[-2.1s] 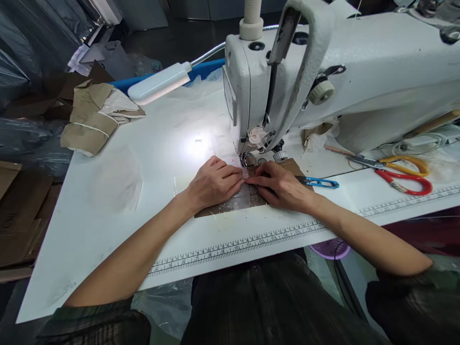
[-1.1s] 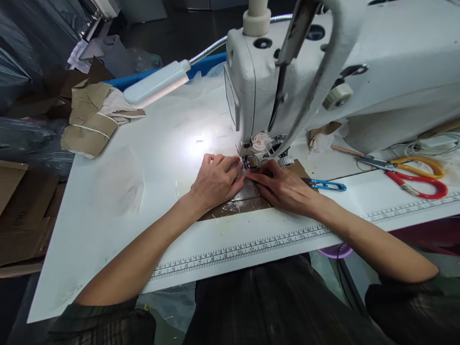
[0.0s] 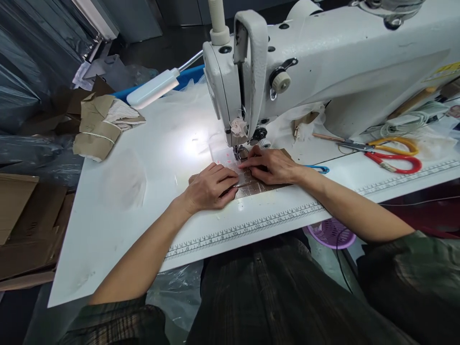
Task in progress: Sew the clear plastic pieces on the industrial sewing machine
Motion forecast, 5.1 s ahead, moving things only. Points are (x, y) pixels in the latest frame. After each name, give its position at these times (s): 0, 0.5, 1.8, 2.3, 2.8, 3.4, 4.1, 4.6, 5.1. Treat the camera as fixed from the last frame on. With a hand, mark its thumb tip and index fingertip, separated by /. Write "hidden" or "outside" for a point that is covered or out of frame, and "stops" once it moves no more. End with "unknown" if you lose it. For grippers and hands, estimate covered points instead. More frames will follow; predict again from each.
clear plastic piece: (233, 168) (228, 159) (223, 157) (219, 150) (217, 147) (180, 120) hidden hidden hidden
clear plastic piece: hidden hidden hidden hidden hidden hidden (118, 195) (124, 191) (195, 192)
left hand: (235, 188)/(239, 186) (236, 189)/(235, 184) (234, 179)/(235, 162) (233, 172)/(231, 154) (227, 160)/(224, 140) (195, 133)/(195, 119) (116, 198)/(118, 192) (125, 197)/(125, 196) (189, 190)/(193, 194)
right hand: (253, 171)/(239, 168) (250, 171)/(239, 168) (252, 162)/(244, 159) (252, 157)/(253, 157) (252, 167)/(244, 160) (266, 197)/(241, 191) unknown

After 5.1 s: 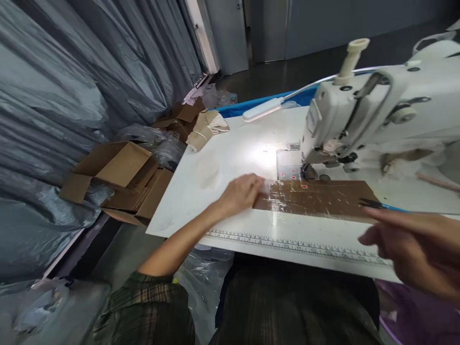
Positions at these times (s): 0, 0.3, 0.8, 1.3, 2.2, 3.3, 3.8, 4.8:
clear plastic piece: (262, 190) (296, 195) (301, 195) (252, 157) (252, 155) (251, 158) stops
left hand: (259, 186)/(258, 191) (301, 198)/(297, 194) (296, 187)/(292, 187) (254, 147)/(247, 141) (255, 145)/(247, 136) (257, 145)/(248, 138) (254, 144)/(246, 138) (254, 154)/(247, 143)
right hand: (382, 227)/(361, 208) (357, 207)/(338, 196) (325, 200)/(313, 190) (259, 152)/(258, 156) (260, 148)/(258, 149) (258, 144)/(258, 148) (262, 143)/(259, 143) (258, 156)/(253, 152)

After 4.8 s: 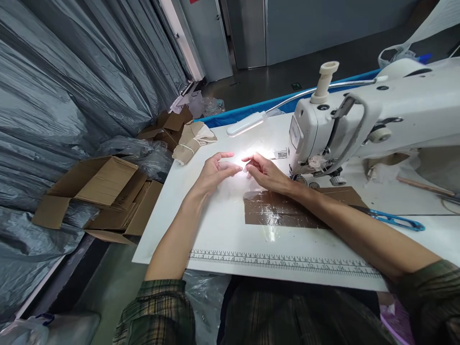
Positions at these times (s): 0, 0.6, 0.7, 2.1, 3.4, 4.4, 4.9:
clear plastic piece: (243, 174) (246, 182) (246, 182) (247, 184) (250, 182) stops
right hand: (247, 170)/(242, 166) (248, 174)/(250, 175) (248, 174)/(251, 175) (247, 171)/(248, 174) (245, 170)/(247, 174) (247, 162)/(245, 169) (247, 162)/(247, 167)

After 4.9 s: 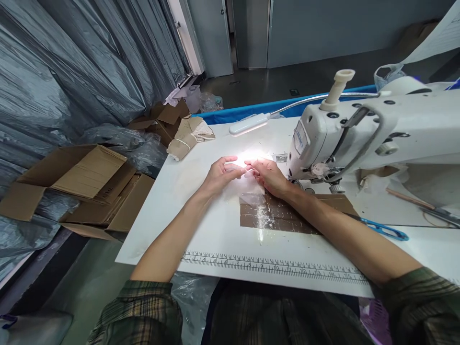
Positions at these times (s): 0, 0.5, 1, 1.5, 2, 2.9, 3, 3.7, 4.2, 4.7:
clear plastic piece: (250, 185) (248, 187) (259, 212) (277, 245) (273, 209) (280, 209) (281, 208) (287, 207) stops
left hand: (247, 172)/(238, 161) (238, 165)/(233, 158) (256, 193)/(251, 189) (298, 221)/(274, 238) (282, 189)/(269, 192) (285, 211)/(287, 195) (287, 206)/(286, 192) (286, 210)/(287, 210) (287, 211)/(288, 213) (288, 213)/(289, 214)
right hand: (247, 163)/(246, 168) (242, 173)/(246, 174) (272, 207)/(273, 203) (286, 248)/(278, 234) (294, 209)/(291, 209) (297, 205)/(294, 204) (296, 208)/(292, 206) (300, 208)/(286, 201) (303, 209)/(289, 204) (307, 208)/(292, 201)

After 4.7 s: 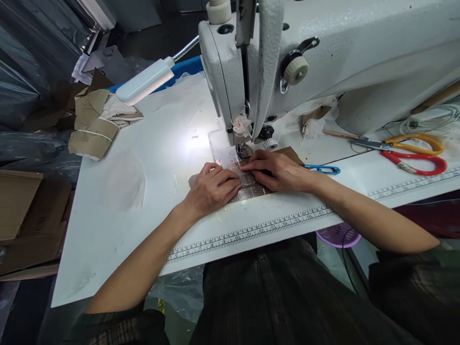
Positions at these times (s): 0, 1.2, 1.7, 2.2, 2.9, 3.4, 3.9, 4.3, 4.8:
clear plastic piece: (239, 178) (237, 186) (236, 181) (233, 168) (234, 167) stops
left hand: (239, 185)/(240, 186) (234, 181)/(237, 171) (235, 177)/(237, 166) (234, 169)/(237, 161) (233, 170)/(238, 160) (234, 171)/(239, 160) (235, 170)/(239, 160) (235, 172)/(240, 171) (236, 167)/(239, 164)
right hand: (255, 174)/(241, 171) (254, 186)/(242, 184) (253, 182)/(241, 180) (254, 177)/(242, 172) (253, 178)/(242, 172) (252, 177)/(243, 174) (251, 176)/(243, 175) (252, 176)/(244, 174) (253, 172)/(242, 167)

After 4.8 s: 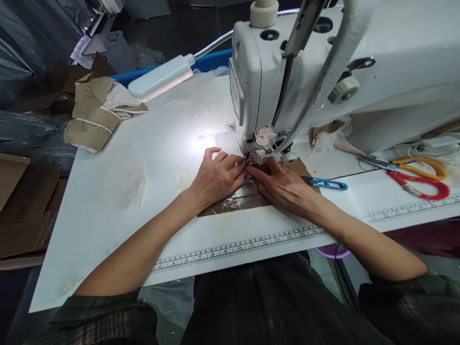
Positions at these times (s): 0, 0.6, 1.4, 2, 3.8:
clear plastic piece: (239, 171) (241, 168) (240, 159) (237, 160) (231, 152)
left hand: (244, 174)/(247, 170) (241, 178)/(244, 174) (248, 174)/(247, 178) (245, 184)/(248, 181) (248, 185)/(244, 164)
right hand: (261, 181)/(249, 175) (272, 172)/(265, 174) (260, 174)/(251, 166) (261, 176)/(249, 170) (270, 160)/(268, 164)

